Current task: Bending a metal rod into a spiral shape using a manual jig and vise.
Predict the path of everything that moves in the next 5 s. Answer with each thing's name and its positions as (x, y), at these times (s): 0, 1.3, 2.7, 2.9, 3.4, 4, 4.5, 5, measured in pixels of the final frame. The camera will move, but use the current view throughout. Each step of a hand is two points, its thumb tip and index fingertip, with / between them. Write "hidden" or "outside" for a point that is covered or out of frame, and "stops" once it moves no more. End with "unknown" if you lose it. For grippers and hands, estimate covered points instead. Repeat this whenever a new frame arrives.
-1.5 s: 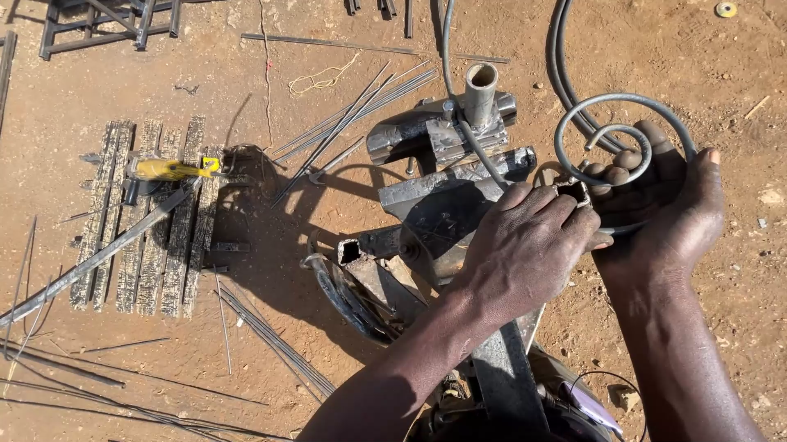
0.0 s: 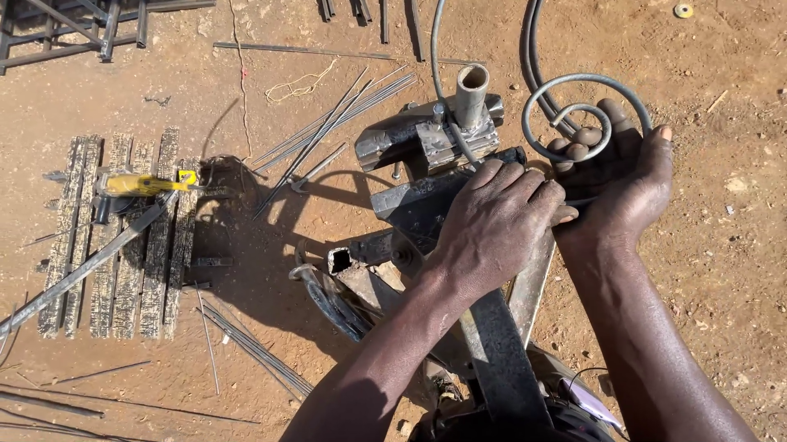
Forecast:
gray metal rod with spiral end: (585, 201) (593, 195) outside outside (450, 45) (435, 68) (429, 50) (437, 49)
left hand: (581, 209)/(547, 207) (580, 208)/(554, 203) (274, 42)/(265, 55) (297, 61)/(287, 73) (321, 123)/(316, 133) (331, 215)/(345, 215) (299, 160)/(295, 150) (311, 257)/(324, 247)
right hand: (663, 135)/(602, 105) (671, 92)/(607, 73) (550, 82)/(532, 118) (547, 92)/(529, 125) (517, 121)/(513, 150) (515, 83)/(516, 111) (524, 91)/(518, 126) (523, 75)/(525, 107)

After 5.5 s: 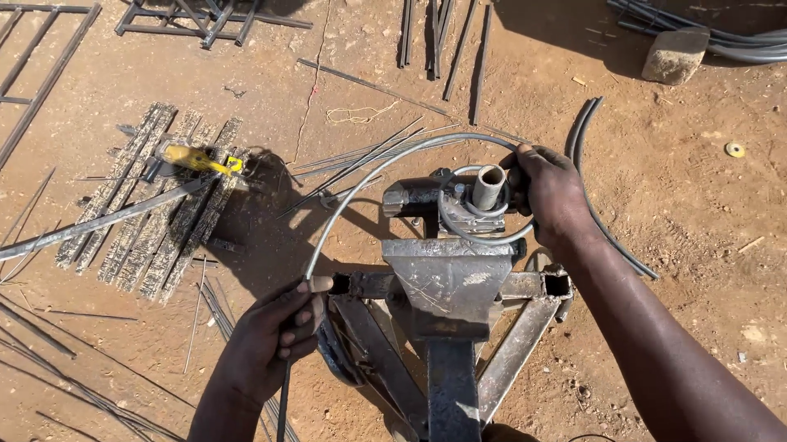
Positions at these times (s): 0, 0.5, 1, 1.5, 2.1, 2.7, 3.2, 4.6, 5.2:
gray metal rod with spiral end: (455, 136) (445, 139) (450, 140) (433, 151) (424, 140) (414, 153) (412, 162) (409, 176) (409, 176)
left hand: (309, 292)/(331, 283) (302, 286)/(331, 287) (331, 318)/(350, 320) (336, 321)/(346, 316) (314, 315)/(345, 298) (332, 344)/(358, 329) (369, 379)/(388, 363) (450, 397)/(454, 375) (487, 381)/(486, 357)
right hand: (522, 146)/(510, 167) (519, 147)/(515, 162) (513, 136)/(493, 149) (495, 135)/(477, 153) (497, 130)/(480, 151) (466, 123)/(464, 150) (459, 123)/(473, 147) (451, 129)/(466, 153) (458, 129)/(470, 150)

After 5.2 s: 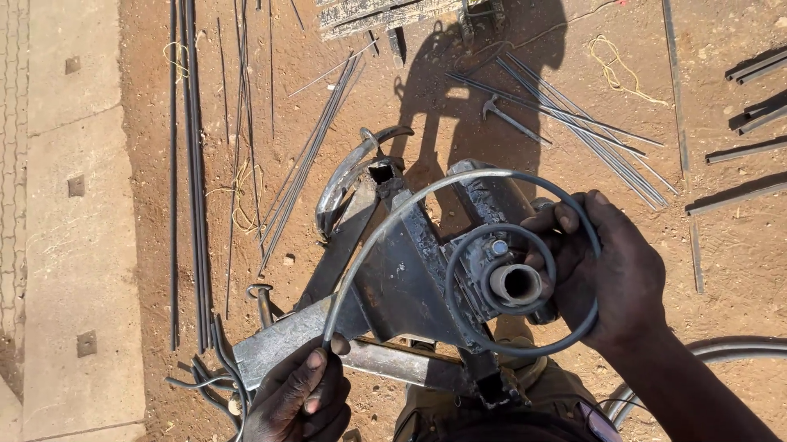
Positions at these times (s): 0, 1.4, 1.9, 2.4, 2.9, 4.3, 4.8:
gray metal rod with spiral end: (492, 173) (498, 173) (496, 177) (502, 187) (491, 180) (445, 192) (443, 196)
left hand: (320, 356)/(347, 346) (338, 386)/(368, 360) (364, 402)/(382, 373) (365, 410)/(387, 373) (346, 376)/(376, 347) outside outside
right hand: (596, 197)/(570, 227) (598, 212)/(549, 220) (577, 204)/(540, 219) (627, 192)/(537, 205) (547, 139)/(492, 191) (524, 157)/(492, 199) (529, 154)/(499, 190)

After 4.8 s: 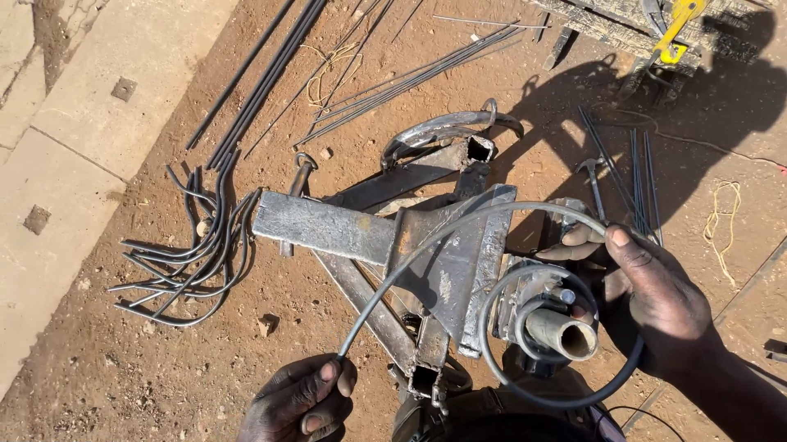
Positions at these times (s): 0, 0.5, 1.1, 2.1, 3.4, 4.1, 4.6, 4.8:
gray metal rod with spiral end: (523, 205) (536, 203) (535, 205) (541, 215) (536, 212) (548, 210) stops
left hand: (332, 366)/(346, 392) (345, 368)/(362, 387) (344, 394)/(366, 406) (353, 423)/(376, 431) outside (356, 421)/(382, 426) (330, 366)/(355, 371) (324, 343)/(346, 347)
right hand: (623, 230)/(566, 236) (646, 223)/(577, 235) (632, 221)/(566, 234) (665, 292)/(602, 277) (666, 259)/(591, 278) (692, 266)/(613, 281) (670, 265)/(609, 252) (653, 278)/(628, 295)

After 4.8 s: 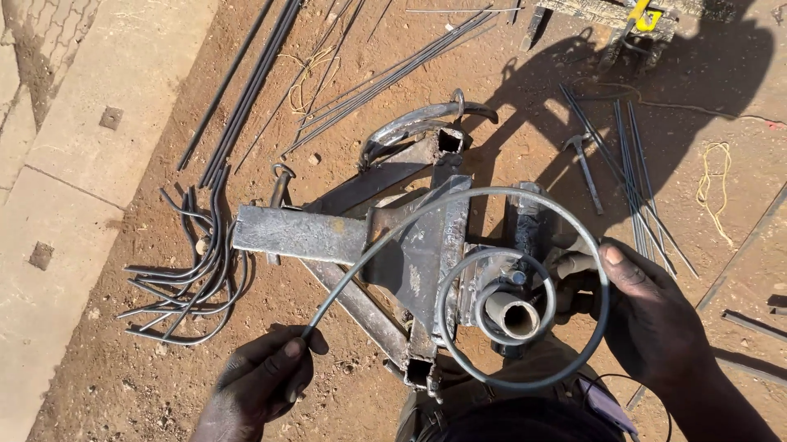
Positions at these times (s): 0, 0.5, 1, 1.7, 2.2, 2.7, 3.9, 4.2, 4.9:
gray metal rod with spiral end: (504, 192) (535, 181) (684, 79) (568, 278) (560, 305) (547, 335) (563, 332) (564, 332) (560, 325)
left hand: (301, 344)/(324, 346) (289, 276)/(319, 290) (272, 255)/(293, 286) (287, 391)/(306, 397) (295, 374)/(317, 367) (277, 404)/(298, 409) (296, 389)/(297, 414) (285, 389)/(295, 408) (287, 390)/(298, 408)
right hand: (607, 249)/(585, 267) (612, 276)/(568, 243) outside/(660, 258) outside/(587, 391) (607, 438)/(551, 377) (619, 434)/(561, 376) (628, 427)/(566, 376) (626, 430)/(564, 380) (631, 423)/(569, 385)

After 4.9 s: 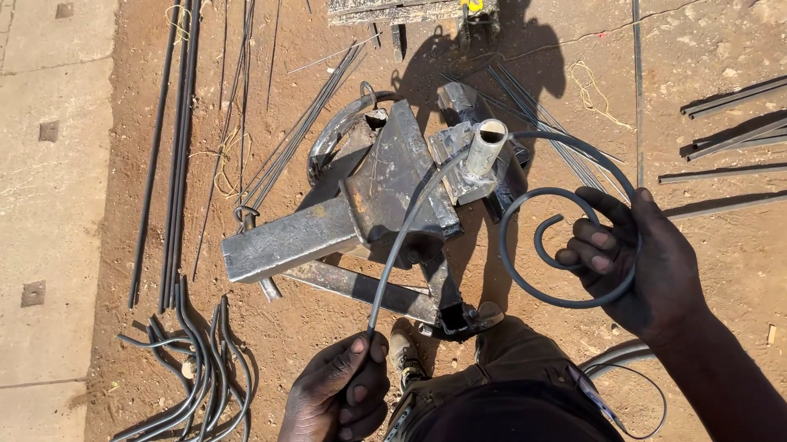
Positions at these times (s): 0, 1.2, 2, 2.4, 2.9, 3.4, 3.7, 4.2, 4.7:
gray metal rod with spiral end: (547, 136) (552, 141) (558, 137) (579, 129) (558, 133) (555, 132) (557, 125) (570, 128) (559, 134)
left hand: (362, 341)/(380, 353) (348, 266)/(369, 281) (338, 261)/(338, 273) (347, 267)/(332, 281) (356, 261)/(345, 286) (359, 268)/(350, 288) (351, 246)/(340, 270) (361, 228)/(342, 250) (369, 229)/(353, 250)
right hand: (639, 187)/(582, 195) (650, 223)/(595, 214) (671, 249)/(607, 226) (691, 231)/(623, 215) (691, 218)/(631, 207) (710, 210)/(628, 199) (703, 203)/(605, 209) (711, 223)/(613, 219) (718, 219)/(635, 221)

